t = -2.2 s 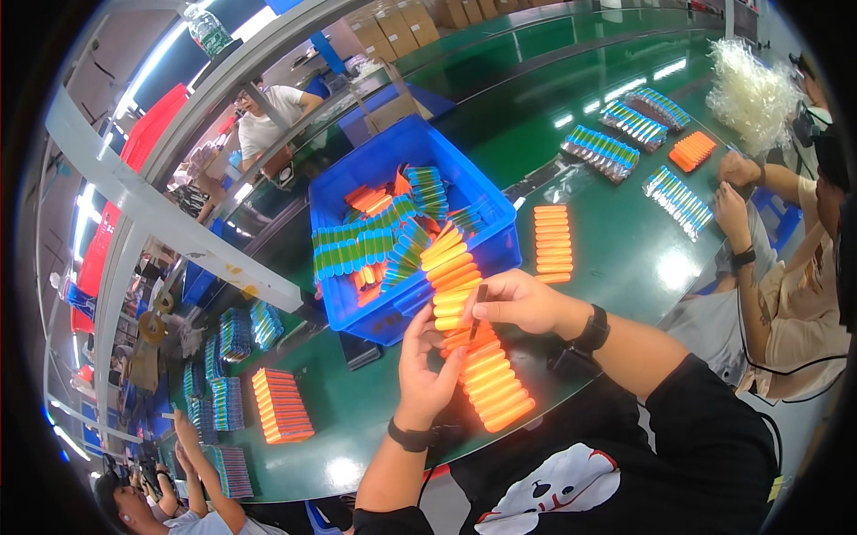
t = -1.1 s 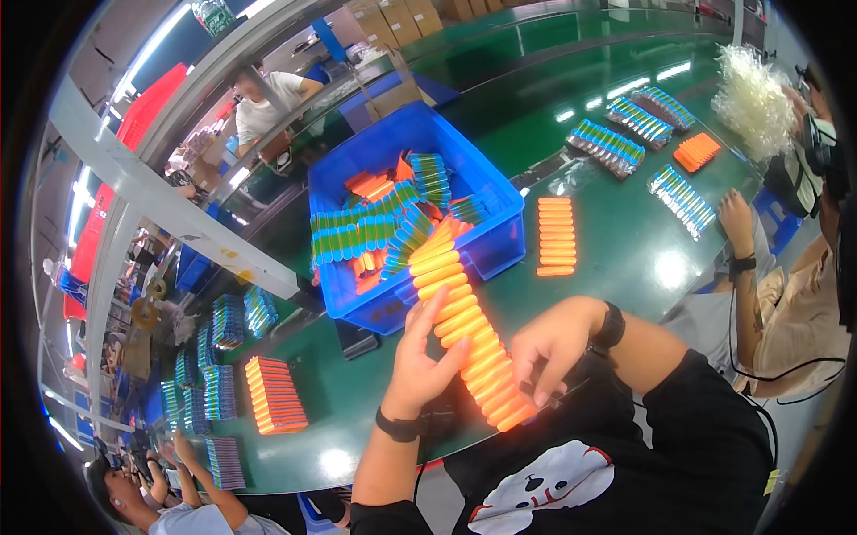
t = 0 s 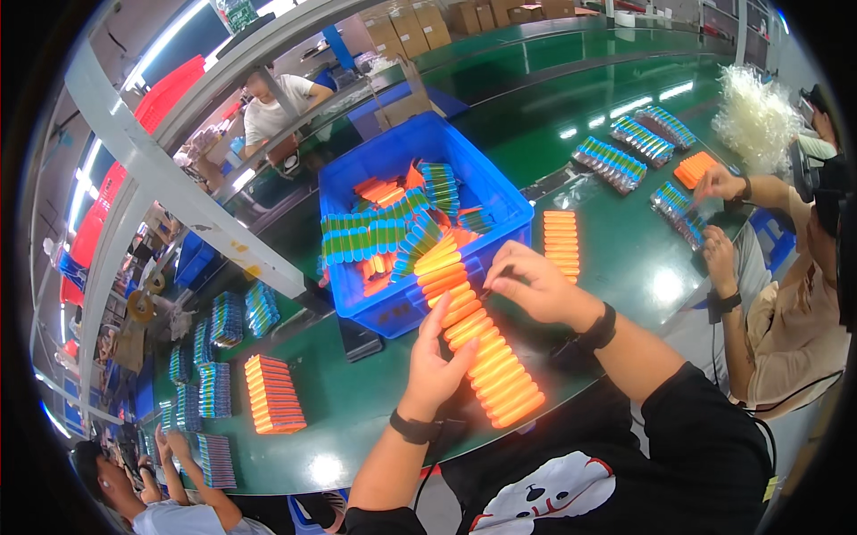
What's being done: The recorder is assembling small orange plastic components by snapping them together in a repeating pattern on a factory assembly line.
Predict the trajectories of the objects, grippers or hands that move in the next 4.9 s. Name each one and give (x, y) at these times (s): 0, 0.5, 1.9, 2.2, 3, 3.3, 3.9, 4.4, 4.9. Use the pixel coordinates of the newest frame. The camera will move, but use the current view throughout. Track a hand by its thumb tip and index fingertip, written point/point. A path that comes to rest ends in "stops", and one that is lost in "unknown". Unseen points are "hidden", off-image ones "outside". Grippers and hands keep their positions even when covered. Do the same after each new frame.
long strip of linked orange pieces: (463, 318) (462, 284) (479, 328) (470, 334) (467, 325) (450, 294) (469, 305) (475, 332) (462, 322)
small black cutter: (490, 288) (501, 318) (545, 389) (550, 396) (491, 301) (510, 305) (525, 363) (556, 399) (524, 335)
left hand: (474, 343)/(448, 295) (487, 373)/(459, 313) (471, 337)/(444, 277) (466, 346)/(450, 303) (468, 345)/(449, 299) (456, 357)/(456, 322) (467, 379)/(466, 360) (469, 350)/(460, 297) (460, 344)/(448, 301)
right hand: (492, 293)/(487, 291) (492, 340)/(483, 337) (536, 400)/(538, 404) (542, 407)/(546, 411) (487, 310)/(478, 307) (507, 316)/(498, 322) (516, 378)/(517, 384) (547, 411)/(550, 415) (519, 348)/(516, 358)

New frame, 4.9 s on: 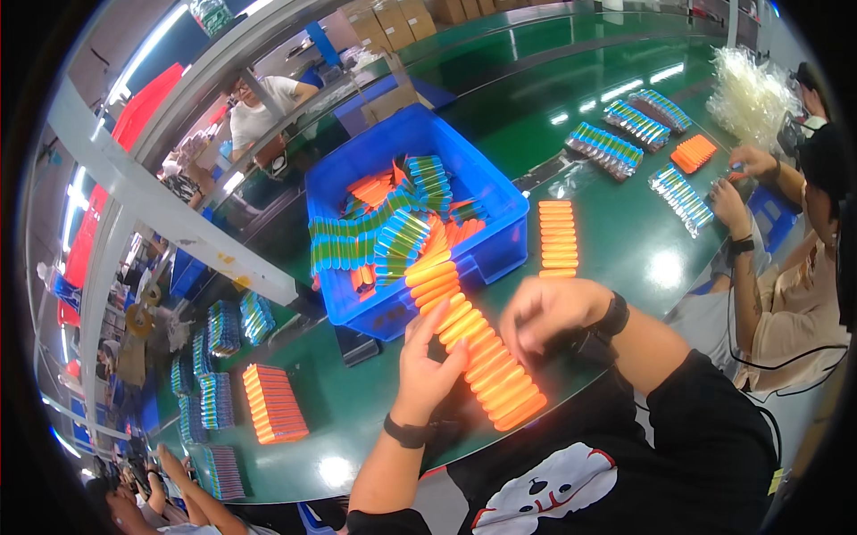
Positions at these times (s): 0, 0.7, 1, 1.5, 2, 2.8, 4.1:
long strip of linked orange pieces: (461, 321) (442, 280) (440, 282) (439, 291) (473, 317) (462, 320) (475, 332)
small black cutter: (525, 334) (484, 294) (565, 377) (524, 310) (532, 357) (519, 319) (558, 394)
left hand: (460, 343)/(445, 300) (470, 342)/(449, 296) (467, 341)/(447, 296) (465, 348)/(446, 302) (495, 402)/(467, 338) (473, 346)/(449, 296) (479, 363)/(441, 298)
right hand: (520, 349)/(518, 358) (494, 289)/(490, 290) (572, 364)/(565, 377) (525, 309)/(515, 325) (524, 378)/(527, 381) (506, 330)/(502, 338) (566, 419)/(566, 421)

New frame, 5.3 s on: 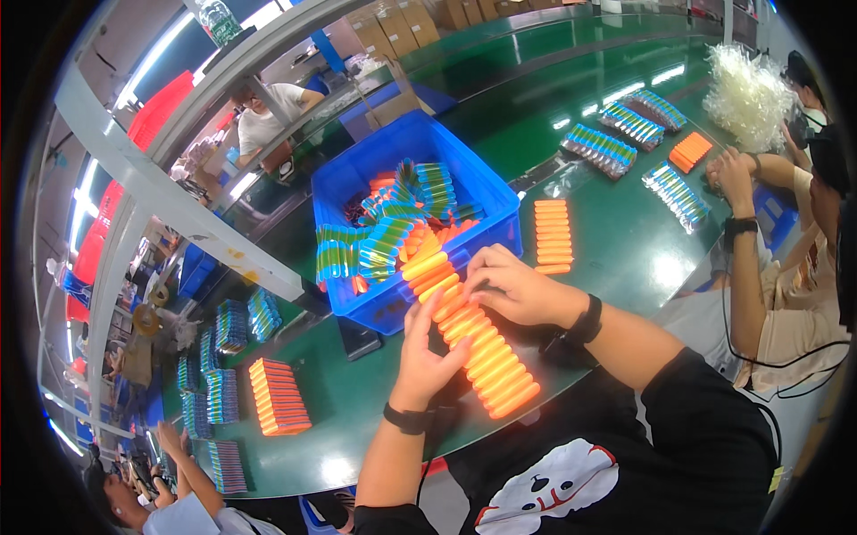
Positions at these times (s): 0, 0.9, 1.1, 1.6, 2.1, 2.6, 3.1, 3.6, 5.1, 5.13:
long strip of linked orange pieces: (455, 310) (472, 319) (470, 326) (461, 319) (436, 284) (433, 274) stops
stack of short orange strips: (498, 374) (498, 374) (498, 374) (498, 374) (498, 374) (498, 374) (498, 374) (376, 403) (289, 385) (295, 381)
small black cutter: (479, 289) (520, 337) (549, 372) (544, 363) (474, 301) (491, 282) (540, 335) (469, 377) (324, 381) (324, 381)
left hand: (464, 341)/(439, 290) (461, 370)/(434, 304) (467, 358)/(440, 301) (469, 339)/(445, 295) (471, 340)/(439, 293) (464, 335)/(448, 294) (419, 401)/(423, 395) (390, 443)/(382, 428) (250, 419)/(262, 410) (248, 414)/(263, 403)
right hand: (474, 300)/(468, 297) (518, 354)/(518, 361) (544, 384)/(544, 389) (540, 371)/(546, 377) (471, 313)/(460, 311) (487, 274)/(485, 287) (545, 301)/(542, 313) (465, 352)/(467, 372) (320, 365)/(319, 376) (318, 366)/(318, 377)

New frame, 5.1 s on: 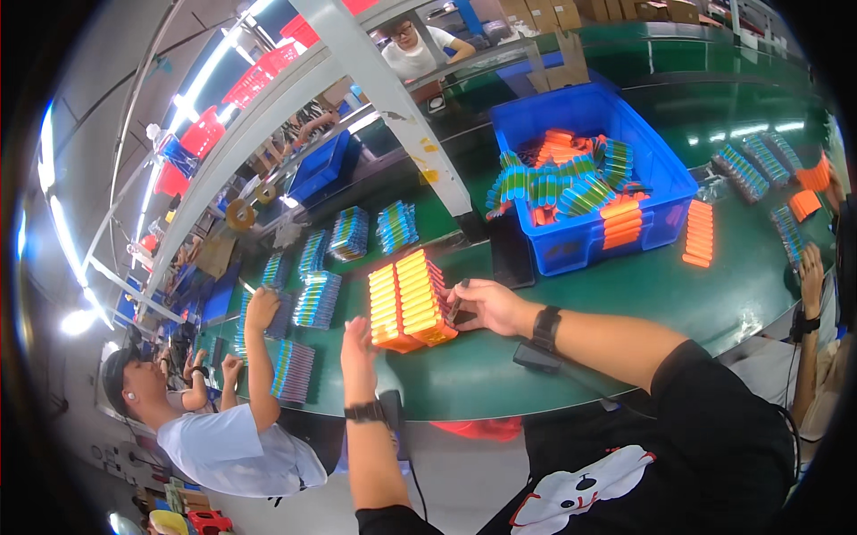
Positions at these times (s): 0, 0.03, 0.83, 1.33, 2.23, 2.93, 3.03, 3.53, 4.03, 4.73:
long strip of linked orange pieces: (621, 222) (621, 222) (621, 222) (621, 222) (625, 227) (639, 274) (634, 274) (607, 289) (599, 274) (602, 258)
small black cutter: (455, 305) (456, 305) (528, 320) (649, 248) (629, 255) (647, 334) (644, 339) (649, 339) (622, 250) (611, 283)
left hand: (348, 327)/(361, 322) (348, 320)/(365, 315) (391, 286)/(383, 274) (595, 273)/(578, 249) (602, 251)/(603, 255) (593, 310)/(579, 277) (606, 308)/(591, 252) (603, 316)/(605, 271) (598, 299)/(591, 248) (602, 312)/(596, 259)
right hand: (457, 287)/(452, 299) (456, 288)/(451, 299) (519, 305)/(518, 322) (646, 239)/(636, 249) (630, 252)/(617, 257) (640, 343)/(652, 347) (638, 348)/(646, 352) (647, 343)/(650, 349) (624, 249)/(614, 251) (610, 289)/(599, 280)

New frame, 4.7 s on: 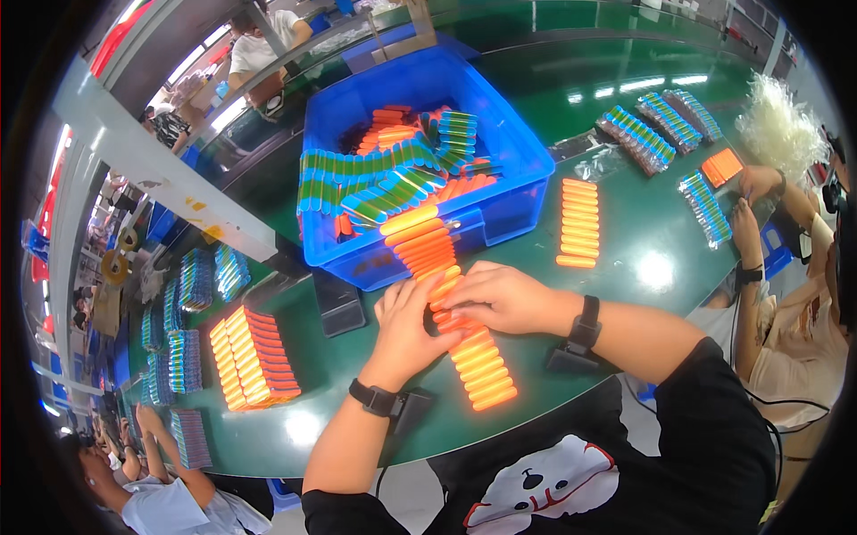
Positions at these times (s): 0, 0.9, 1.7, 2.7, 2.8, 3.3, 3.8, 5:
small black cutter: (463, 306) (505, 373) (486, 280) (467, 293) (467, 293) (464, 297) (469, 296) (506, 372)
left hand: (462, 336)/(442, 276) (461, 349)/(451, 302) (462, 334)/(443, 282) (465, 330)/(443, 274) (463, 331)/(442, 275) (465, 331)/(441, 274) (466, 333)/(442, 274) (461, 343)/(447, 290)
right hand: (464, 314)/(447, 306) (503, 391)/(508, 392) (473, 306)/(464, 310) (460, 302)/(450, 296) (458, 303)/(448, 298) (453, 308)/(441, 304) (460, 307)/(449, 301) (498, 382)/(505, 386)

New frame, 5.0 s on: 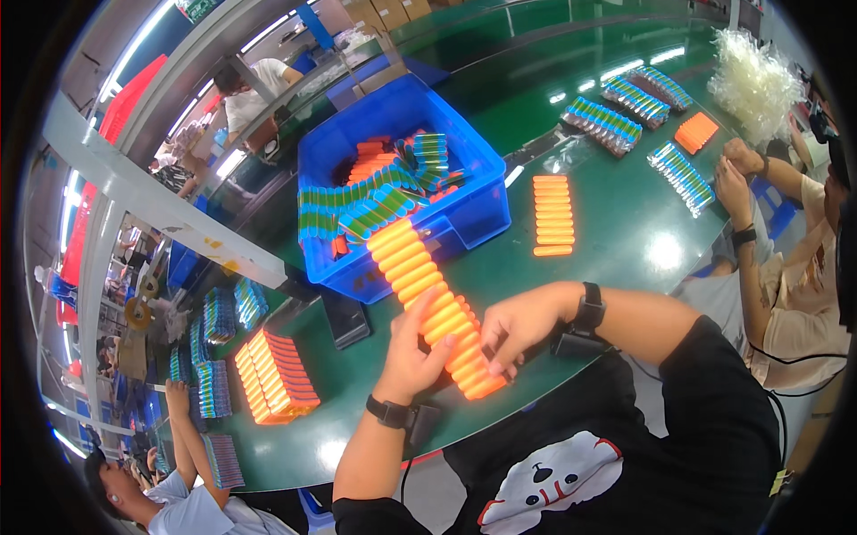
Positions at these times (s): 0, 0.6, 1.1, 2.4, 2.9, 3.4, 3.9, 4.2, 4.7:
long strip of linked orange pieces: (428, 301) (443, 303) (435, 293) (440, 306) (443, 298) (437, 287) (408, 252) (436, 279) (441, 305)
small black cutter: (498, 361) (504, 369) (466, 294) (498, 366) (511, 363) (467, 298) (472, 280) (488, 328) (512, 376)
left hand: (454, 339)/(436, 293) (460, 334)/(435, 290) (465, 332)/(439, 288) (459, 336)/(432, 284) (461, 324)/(433, 272) (467, 333)/(441, 282) (460, 332)/(433, 281) (466, 358)/(456, 306) (455, 331)/(434, 281)
right hand: (491, 371)/(500, 374) (498, 382)/(512, 382) (455, 307)/(442, 303) (498, 384)/(509, 386) (505, 376)/(515, 378) (457, 311)/(446, 307) (469, 289)/(467, 288) (476, 329)/(480, 336) (508, 391)/(523, 390)

